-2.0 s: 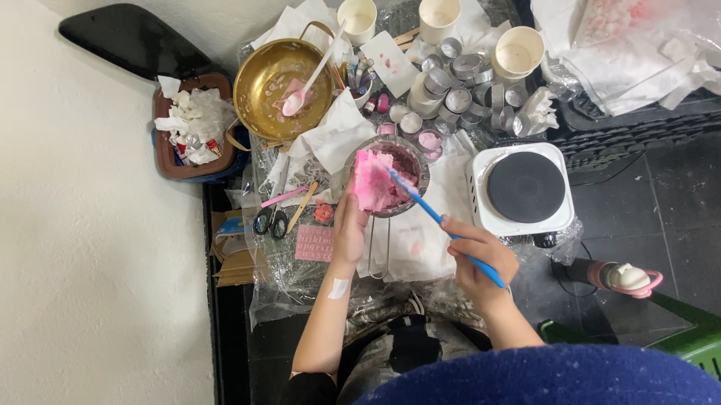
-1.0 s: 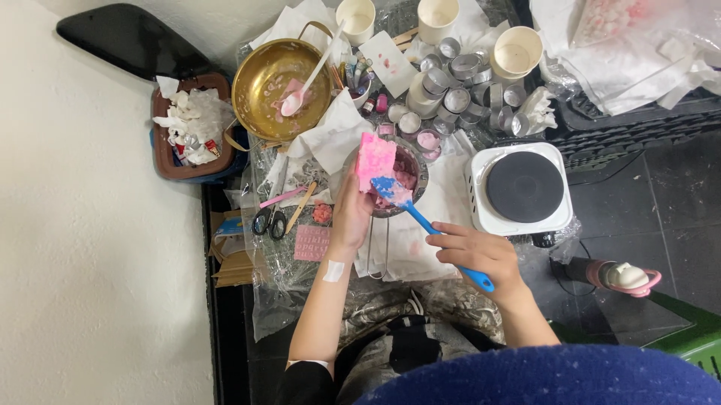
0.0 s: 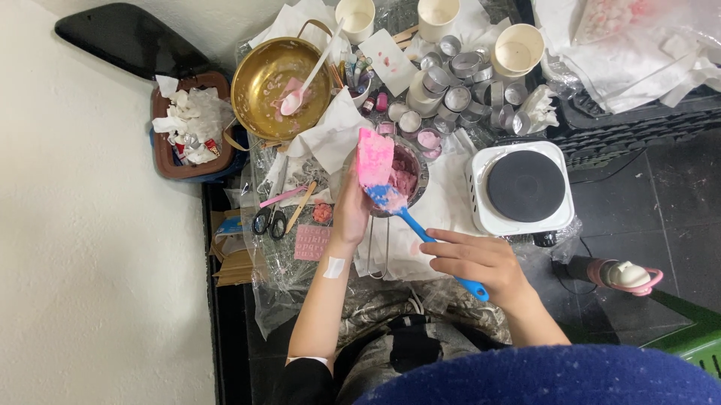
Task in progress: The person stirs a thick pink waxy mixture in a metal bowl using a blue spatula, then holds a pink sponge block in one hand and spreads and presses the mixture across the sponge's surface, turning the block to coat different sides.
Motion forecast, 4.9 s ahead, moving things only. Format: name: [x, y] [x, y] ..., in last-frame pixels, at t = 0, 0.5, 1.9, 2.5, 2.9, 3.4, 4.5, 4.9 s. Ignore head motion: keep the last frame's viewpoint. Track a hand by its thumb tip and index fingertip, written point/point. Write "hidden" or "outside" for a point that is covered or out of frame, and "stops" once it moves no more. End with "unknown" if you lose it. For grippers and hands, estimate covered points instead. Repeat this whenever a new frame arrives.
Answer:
blue silicone spatula: [425, 237] [451, 211] [422, 188] [427, 198] [443, 203] [470, 179] [448, 191] [429, 190]
pink sponge block: [375, 159] [366, 158] [355, 164] [353, 161] [353, 161] [354, 159] [351, 156] [347, 156]
left hand: [351, 169]/[365, 147] [339, 165]/[353, 141] [324, 172]/[341, 149] [322, 171]/[340, 149] [323, 169]/[340, 147] [324, 167]/[340, 144] [321, 165]/[337, 141] [314, 168]/[329, 145]
right hand: [442, 272]/[438, 263] [459, 230]/[465, 225] [426, 190]/[427, 185] [434, 211]/[436, 210] [450, 211]/[453, 215] [508, 171]/[496, 172] [477, 176]/[469, 181] [452, 182]/[447, 184]

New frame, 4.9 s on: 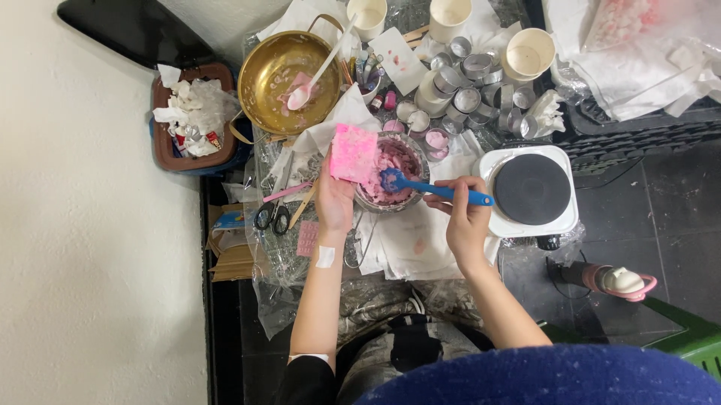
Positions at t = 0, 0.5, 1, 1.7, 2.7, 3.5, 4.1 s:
blue silicone spatula: [436, 190] [438, 189] [429, 176] [437, 176] [462, 175] [430, 197] [454, 202]
pink sponge block: [354, 154] [349, 154] [346, 155] [347, 153] [343, 159] [369, 181] [369, 176]
left hand: [321, 164]/[337, 143] [318, 163]/[334, 142] [315, 164]/[330, 143] [315, 163]/[332, 142] [308, 166]/[329, 145] [340, 170]/[359, 159] [341, 170]/[359, 159]
right hand: [459, 184]/[454, 185] [476, 184]/[462, 187] [446, 165]/[439, 171] [476, 157]/[456, 167] [507, 164]/[487, 170] [461, 223]/[450, 219] [486, 224]/[474, 224]

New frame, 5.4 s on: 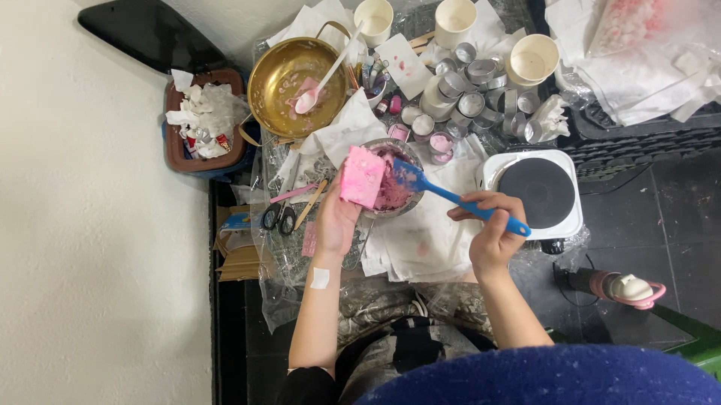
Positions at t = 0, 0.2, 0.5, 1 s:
blue silicone spatula: [460, 201] [441, 188] [411, 186] [425, 174]
pink sponge block: [362, 177] [345, 173] stops
left hand: [335, 183]/[348, 160] [319, 183]/[329, 161] stops
right hand: [506, 211]/[486, 204] [461, 185]/[452, 184] [418, 189]/[416, 188] [450, 161]/[441, 166]

